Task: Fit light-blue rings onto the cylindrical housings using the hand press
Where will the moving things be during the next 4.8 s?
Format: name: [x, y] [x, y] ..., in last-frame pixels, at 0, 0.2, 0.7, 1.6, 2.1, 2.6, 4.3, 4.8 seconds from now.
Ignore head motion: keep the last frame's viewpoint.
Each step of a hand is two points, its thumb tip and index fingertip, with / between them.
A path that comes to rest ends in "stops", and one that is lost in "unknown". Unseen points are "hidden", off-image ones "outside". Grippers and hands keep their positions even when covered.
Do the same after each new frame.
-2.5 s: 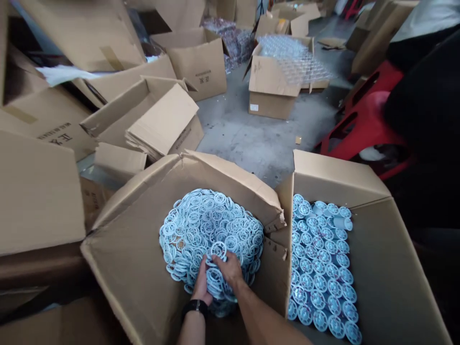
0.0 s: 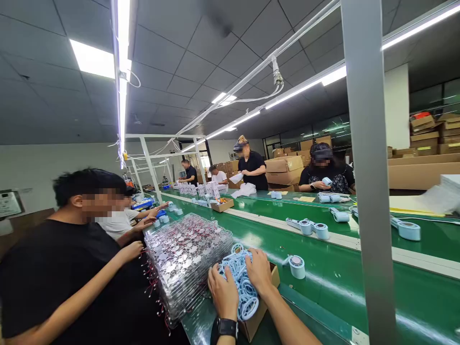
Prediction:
small cardboard box of rings: [248, 297] [248, 297] [248, 297] [248, 297] [248, 297] [253, 297] [250, 311] [243, 295]
left hand: [225, 269]/[221, 265] [231, 272]/[226, 266] [248, 285]/[240, 270] [210, 301]/[211, 287] [212, 306]/[214, 286] [215, 312]/[222, 296] [223, 304]/[227, 293] unknown
right hand: [247, 256]/[248, 252] [244, 256]/[247, 253] [272, 251]/[277, 248] [241, 264]/[243, 263] [235, 255]/[236, 251] [248, 269]/[248, 269] unknown

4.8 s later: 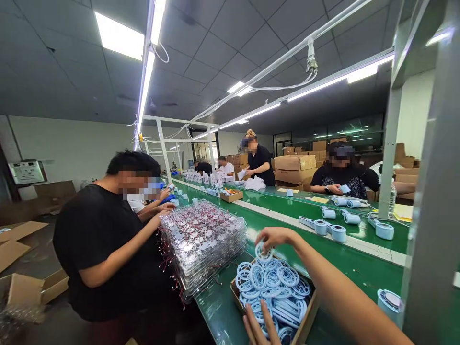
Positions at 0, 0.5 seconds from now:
small cardboard box of rings: [260, 279] [254, 265]
right hand: [258, 245]/[258, 243] [276, 242]/[279, 238]

